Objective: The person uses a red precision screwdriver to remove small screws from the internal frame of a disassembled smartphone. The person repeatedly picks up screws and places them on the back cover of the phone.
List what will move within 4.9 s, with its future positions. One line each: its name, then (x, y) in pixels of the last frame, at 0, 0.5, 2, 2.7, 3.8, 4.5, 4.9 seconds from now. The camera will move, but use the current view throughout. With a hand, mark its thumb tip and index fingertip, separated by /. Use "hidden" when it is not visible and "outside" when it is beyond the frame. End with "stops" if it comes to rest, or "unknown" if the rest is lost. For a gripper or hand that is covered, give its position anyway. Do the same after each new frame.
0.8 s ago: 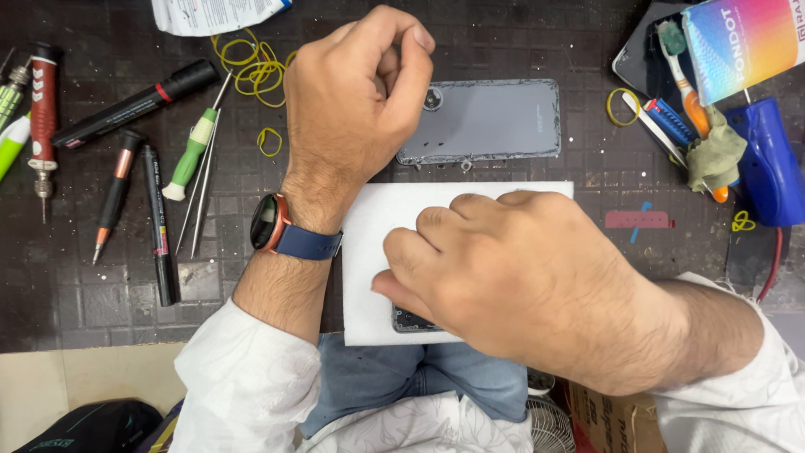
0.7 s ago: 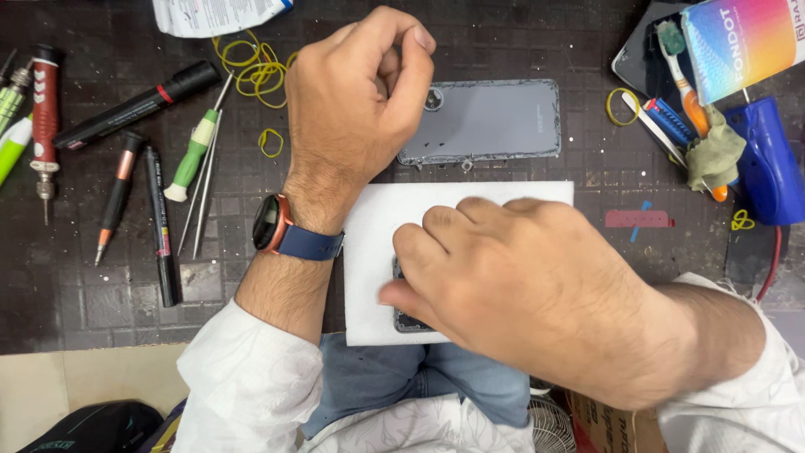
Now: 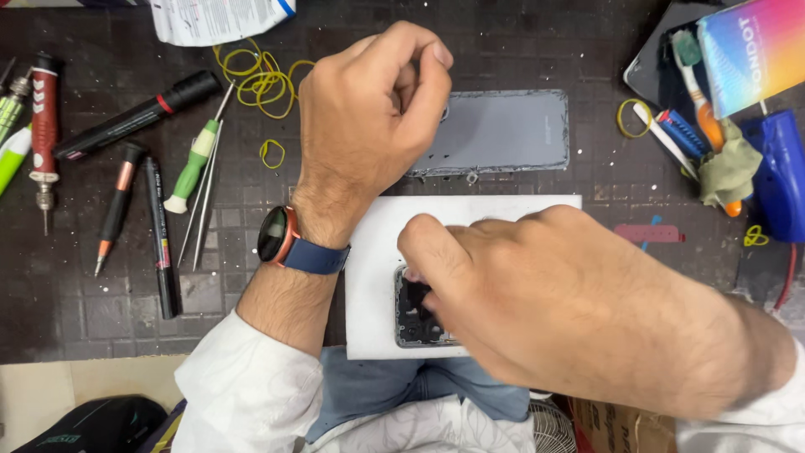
red precision screwdriver: (416, 276) (430, 266) (652, 35) (560, 122) (569, 119) (540, 278) (520, 265)
left hand: (441, 49)/(439, 59) (441, 56)/(432, 72) (456, 56)/(452, 62) (443, 155)/(446, 144) (442, 145)/(446, 146) (451, 128)/(443, 129) (467, 83)/(442, 88)
right hand: (449, 299)/(465, 262) (430, 290)/(483, 255) (640, 41)/outside (525, 137)/(607, 72) (532, 130)/(609, 76) (518, 294)/(584, 258) (497, 287)/(553, 244)

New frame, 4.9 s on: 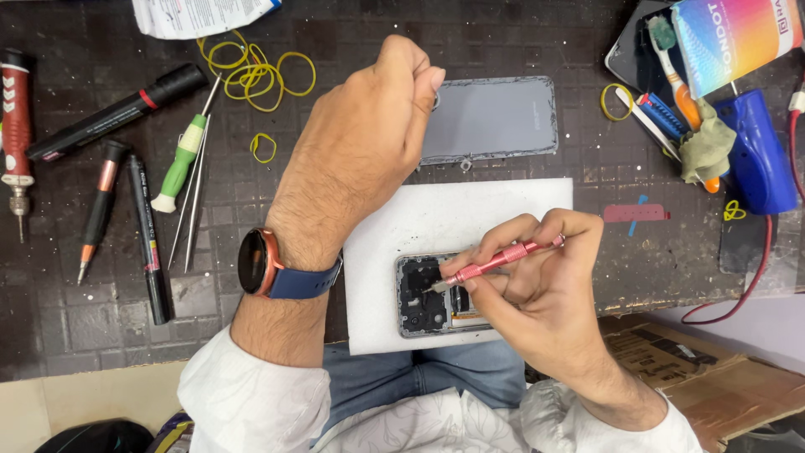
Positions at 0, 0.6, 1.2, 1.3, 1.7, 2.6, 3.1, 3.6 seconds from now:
red precision screwdriver: (499, 260) (493, 275) (495, 283) (503, 289) hidden hidden (439, 319) (432, 316)
left hand: (436, 77)/(412, 83) (445, 89)/(418, 97) (447, 90)/(420, 97) (447, 91)/(420, 97) (448, 91)/(422, 95) (427, 80)/(425, 77) (452, 95)/(422, 110) (453, 96)/(425, 109)
right hand: (478, 283)/(531, 238) (473, 297)/(518, 253) (475, 301)/(524, 263) (472, 305)/(523, 271) (449, 340)/(478, 302) (495, 371)/(487, 334) (450, 354)/(494, 324) (455, 340)/(497, 321)

